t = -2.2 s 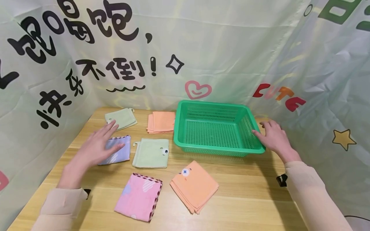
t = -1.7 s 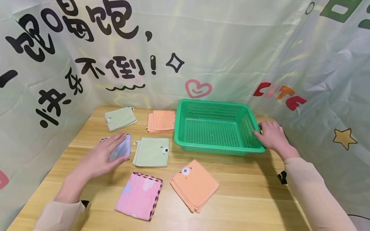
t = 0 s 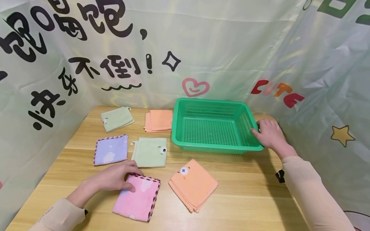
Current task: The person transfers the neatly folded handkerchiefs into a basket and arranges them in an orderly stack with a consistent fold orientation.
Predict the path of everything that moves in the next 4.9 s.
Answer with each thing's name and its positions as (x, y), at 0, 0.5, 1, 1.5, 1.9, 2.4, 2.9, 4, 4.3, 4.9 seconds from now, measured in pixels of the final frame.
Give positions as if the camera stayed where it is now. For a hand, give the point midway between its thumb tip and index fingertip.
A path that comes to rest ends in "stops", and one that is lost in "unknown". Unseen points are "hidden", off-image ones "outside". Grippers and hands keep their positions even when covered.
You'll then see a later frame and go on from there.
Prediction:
pink handkerchief with striped trim: (137, 198) (137, 198) (136, 198) (137, 196) (141, 190) (152, 170) (180, 146) (233, 120) (239, 116) (233, 113)
left hand: (142, 185) (142, 185) (141, 185) (144, 180) (145, 175) (154, 156) (179, 132) (234, 106) (241, 103) (236, 102)

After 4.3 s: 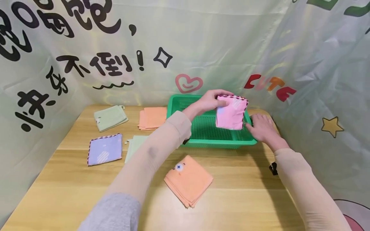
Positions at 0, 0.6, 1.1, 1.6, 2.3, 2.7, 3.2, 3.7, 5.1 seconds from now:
pink handkerchief with striped trim: (231, 112) (226, 109) (220, 118) (220, 124) stops
left hand: (234, 99) (229, 97) (223, 108) (219, 114) (219, 115) (224, 106) (225, 106) (214, 117) (195, 169)

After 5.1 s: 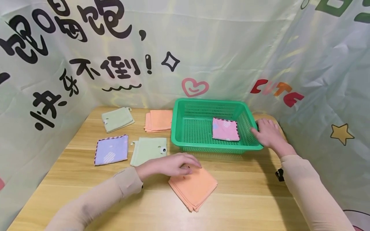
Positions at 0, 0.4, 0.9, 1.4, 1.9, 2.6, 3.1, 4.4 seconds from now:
orange bear-face handkerchief: (193, 185) (193, 185) (193, 185) (192, 185) (191, 185) (192, 184) (195, 171) (237, 117)
left hand: (200, 171) (198, 173) (198, 173) (198, 173) (195, 173) (194, 171) (198, 163) (238, 107)

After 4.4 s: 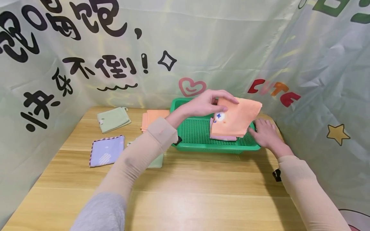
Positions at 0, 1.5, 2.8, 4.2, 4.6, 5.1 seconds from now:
orange bear-face handkerchief: (235, 117) (223, 126) stops
left hand: (236, 107) (221, 120) (222, 105) (156, 117) (149, 132) (145, 144)

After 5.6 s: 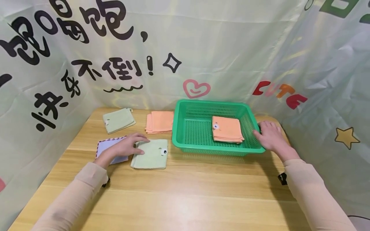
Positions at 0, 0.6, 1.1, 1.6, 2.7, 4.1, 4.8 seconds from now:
light green bear-face handkerchief: (150, 154) (150, 154) (150, 154) (149, 152) (158, 125) (226, 107) (232, 122)
left hand: (149, 147) (150, 147) (150, 145) (149, 142) (153, 115) (226, 95) (234, 111)

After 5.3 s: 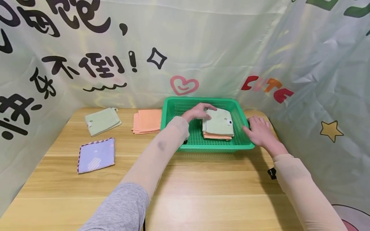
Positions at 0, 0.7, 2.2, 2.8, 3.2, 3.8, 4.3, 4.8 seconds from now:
left hand: (218, 114) (216, 117) (162, 109) (103, 134) (87, 146) (91, 150) (93, 150) (92, 145)

